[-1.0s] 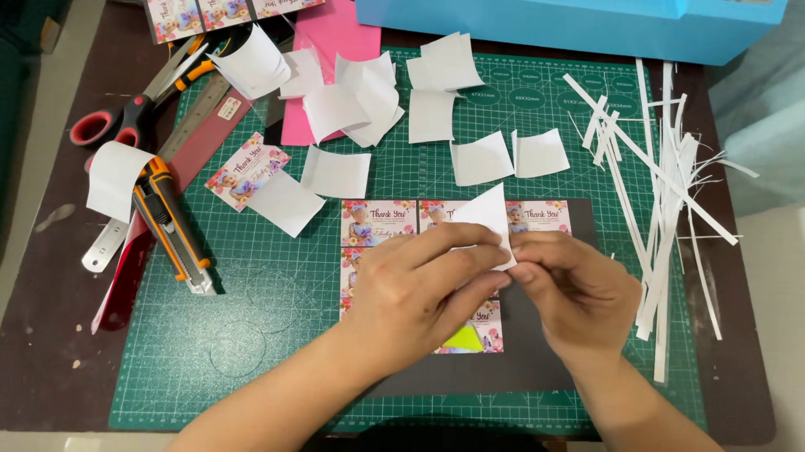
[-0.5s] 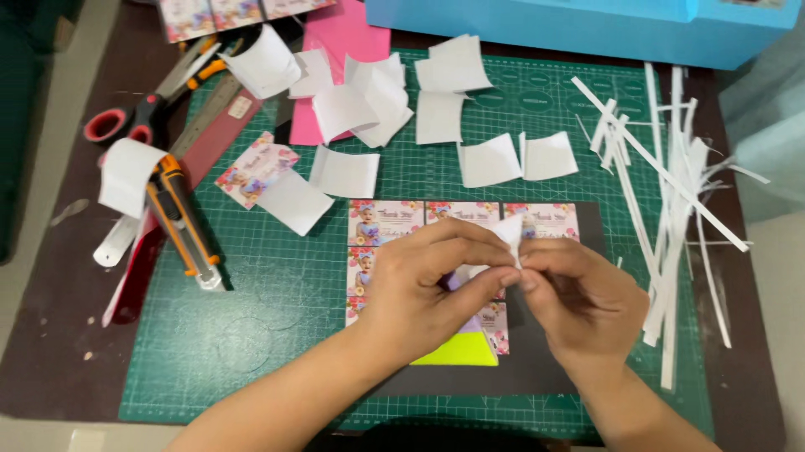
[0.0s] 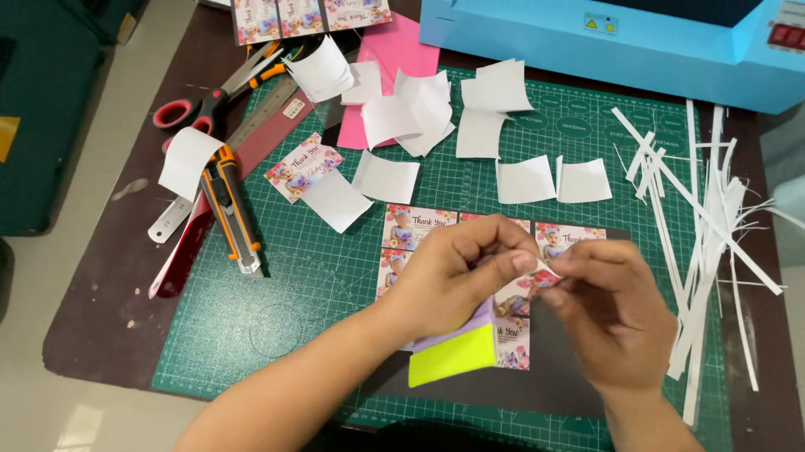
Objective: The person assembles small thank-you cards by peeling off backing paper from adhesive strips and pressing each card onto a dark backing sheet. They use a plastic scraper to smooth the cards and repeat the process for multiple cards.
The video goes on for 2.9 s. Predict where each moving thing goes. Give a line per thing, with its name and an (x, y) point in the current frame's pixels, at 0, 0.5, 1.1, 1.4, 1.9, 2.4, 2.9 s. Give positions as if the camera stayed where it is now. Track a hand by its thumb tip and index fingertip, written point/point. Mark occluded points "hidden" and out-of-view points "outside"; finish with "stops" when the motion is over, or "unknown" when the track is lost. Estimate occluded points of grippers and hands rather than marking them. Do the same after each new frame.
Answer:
floral thank-you card sticker: (525, 288) (538, 321) (599, 312) (584, 305) (581, 305) (588, 302) (587, 312)
purple and neon-yellow plastic scraper: (452, 344) (461, 350) (508, 370) (482, 360) (512, 282) (529, 290) (534, 289)
left hand: (531, 260)/(534, 263) (554, 288)/(554, 292) (542, 331)/(516, 323) (496, 396)/(479, 350) (516, 292)/(526, 281) (541, 303)/(537, 288) (542, 295)/(560, 277)
right hand: (553, 290)/(562, 266) (573, 308)/(566, 287) (587, 299)/(589, 281) (572, 293)/(585, 279) (572, 295)/(581, 277) (572, 292)/(585, 275) (605, 298)/(570, 255)

